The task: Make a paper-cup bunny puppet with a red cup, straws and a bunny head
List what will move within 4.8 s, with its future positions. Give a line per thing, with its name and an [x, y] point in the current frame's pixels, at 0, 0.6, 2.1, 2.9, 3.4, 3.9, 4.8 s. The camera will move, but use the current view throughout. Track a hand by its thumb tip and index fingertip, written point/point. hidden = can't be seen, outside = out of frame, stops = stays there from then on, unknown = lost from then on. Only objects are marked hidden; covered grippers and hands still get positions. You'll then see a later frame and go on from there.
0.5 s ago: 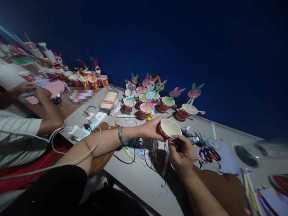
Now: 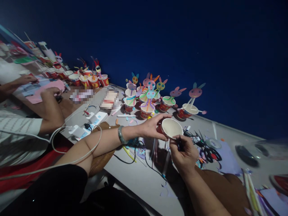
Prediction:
small black snips: [180, 144] [184, 143] [182, 144] [179, 142] [172, 136] [171, 135] [173, 137]
left hand: [168, 143]/[172, 117] [168, 141]/[170, 122] [169, 142]/[168, 123] [170, 133]/[165, 128] [168, 131]/[165, 128] [167, 130]/[164, 130] [166, 130]/[162, 128]
right hand: [170, 139]/[172, 138] [173, 139]/[182, 134] [172, 140]/[174, 134] [170, 138]/[175, 135] [169, 136]/[167, 135] [169, 136]/[167, 137] [169, 137]/[168, 135]

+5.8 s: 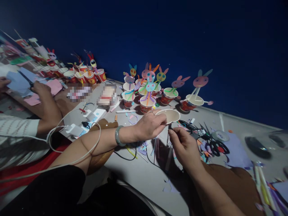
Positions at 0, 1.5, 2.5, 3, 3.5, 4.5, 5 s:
red paper cup: [168, 118] [169, 120] [168, 136] [166, 136] [163, 129] [164, 121] [166, 120]
small black snips: [171, 128] [171, 131] [186, 129] [185, 129] [180, 131] stops
left hand: [165, 124]/[164, 125] [167, 126]/[164, 126] [172, 131]/[170, 126] [174, 132]/[171, 128] [172, 124]/[166, 121] [169, 123]/[165, 122] [170, 124]/[166, 124]
right hand: [169, 130]/[170, 136] [169, 130]/[169, 134] [178, 127]/[179, 127] [177, 126]/[179, 126] [172, 132]/[177, 125] [172, 130]/[176, 127] [172, 129]/[177, 125]

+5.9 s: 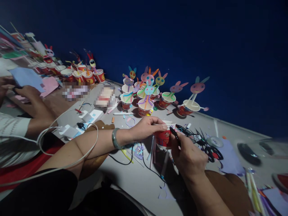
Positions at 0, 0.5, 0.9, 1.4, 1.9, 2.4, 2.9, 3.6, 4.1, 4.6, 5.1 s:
red paper cup: [163, 135] [163, 136] [162, 136] [162, 137] [161, 138] [159, 141] [159, 142] [156, 145] [154, 145] [156, 143] [165, 137]
small black snips: [175, 134] [175, 134] [177, 136] [178, 136] [176, 136] [175, 137] [175, 137] [171, 139] [170, 140] [177, 139] [182, 139]
left hand: [171, 127]/[165, 129] [171, 128]/[164, 126] [170, 129]/[164, 128] [170, 131]/[165, 129] [168, 130]/[164, 128] [165, 133]/[163, 131] [165, 132]/[163, 130] [164, 137]/[161, 135] [162, 138]/[160, 136] [163, 134]/[161, 132] [171, 135]/[167, 135]
right hand: [171, 134]/[176, 131] [172, 135]/[174, 132] [172, 136]/[176, 133] [172, 137]/[175, 133] [172, 137]/[175, 133] [172, 138]/[175, 135] [172, 137]/[175, 136] [171, 141]/[172, 138] [170, 143]/[170, 140] [174, 141]/[174, 138] [169, 137]/[171, 133]

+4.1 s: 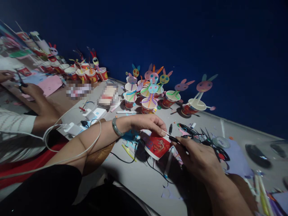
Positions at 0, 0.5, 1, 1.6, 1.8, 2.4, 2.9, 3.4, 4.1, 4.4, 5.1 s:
red paper cup: [158, 145] [160, 142] [170, 136] [171, 133] [172, 132] [174, 129] [169, 133] [169, 133] [166, 133] stops
small black snips: [175, 140] [183, 139] [187, 139] [189, 141] [189, 141] [186, 143] [183, 154] [190, 137] [182, 136] [180, 136] [179, 136]
left hand: [167, 138]/[165, 135] [168, 133]/[166, 132] [176, 135]/[172, 134] [177, 134]/[175, 134] [177, 135]/[174, 137] [177, 138]/[173, 138] [175, 126]/[172, 124] [176, 125]/[171, 124] [172, 129]/[168, 129] stops
right hand: [175, 143]/[174, 140] [179, 141]/[179, 138] [174, 136]/[176, 133] [177, 137]/[179, 133] [176, 137]/[179, 134] [177, 138]/[178, 136] [170, 150]/[170, 150] [181, 136]/[182, 132] [175, 137]/[183, 137] [174, 139]/[183, 141] [174, 138]/[180, 140]

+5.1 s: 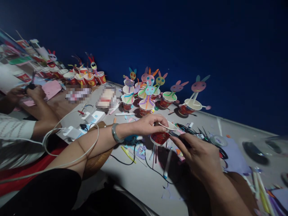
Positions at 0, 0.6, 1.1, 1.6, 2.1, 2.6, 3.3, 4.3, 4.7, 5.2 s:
red paper cup: [162, 134] [166, 137] [166, 136] [166, 134] [168, 125] [168, 124] [168, 126] [168, 131] [167, 135] [164, 137]
small black snips: [176, 136] [178, 135] [181, 134] [181, 132] [179, 134] [179, 134] [179, 134] [179, 132] [179, 132] [178, 134]
left hand: [168, 130]/[165, 130] [173, 129]/[168, 128] [172, 129]/[168, 128] [169, 124]/[168, 124] [169, 126]/[165, 126] [169, 128]/[165, 128] [171, 128]/[163, 128] [173, 128]/[165, 127] [172, 127]/[166, 126] [171, 130]/[165, 128]
right hand: [171, 138]/[178, 140] [173, 135]/[176, 139] [175, 132]/[175, 143] [178, 134]/[177, 135] [173, 135]/[175, 136] stops

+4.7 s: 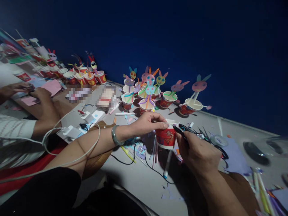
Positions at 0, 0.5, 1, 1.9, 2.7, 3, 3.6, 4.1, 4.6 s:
red paper cup: [166, 134] [164, 136] [164, 139] [164, 139] [163, 139] [162, 135] [162, 135] [164, 138] [164, 135]
small black snips: [179, 131] [178, 133] [178, 133] [181, 136] [181, 136] [175, 135] [170, 143] [170, 145] [175, 138]
left hand: [172, 127]/[166, 125] [171, 130]/[165, 127] [171, 132]/[165, 129] [172, 131]/[166, 128] [169, 130]/[166, 129] [167, 130]/[164, 129] [166, 139]/[164, 140] [166, 141]/[165, 142] [170, 133]/[165, 131]
right hand: [176, 134]/[182, 138] [175, 134]/[182, 139] [176, 136]/[182, 140] [178, 138]/[181, 138] [179, 139]/[177, 140] [176, 140]/[178, 142] [174, 147]/[178, 151] [174, 149]/[179, 156] [175, 142]/[175, 146]

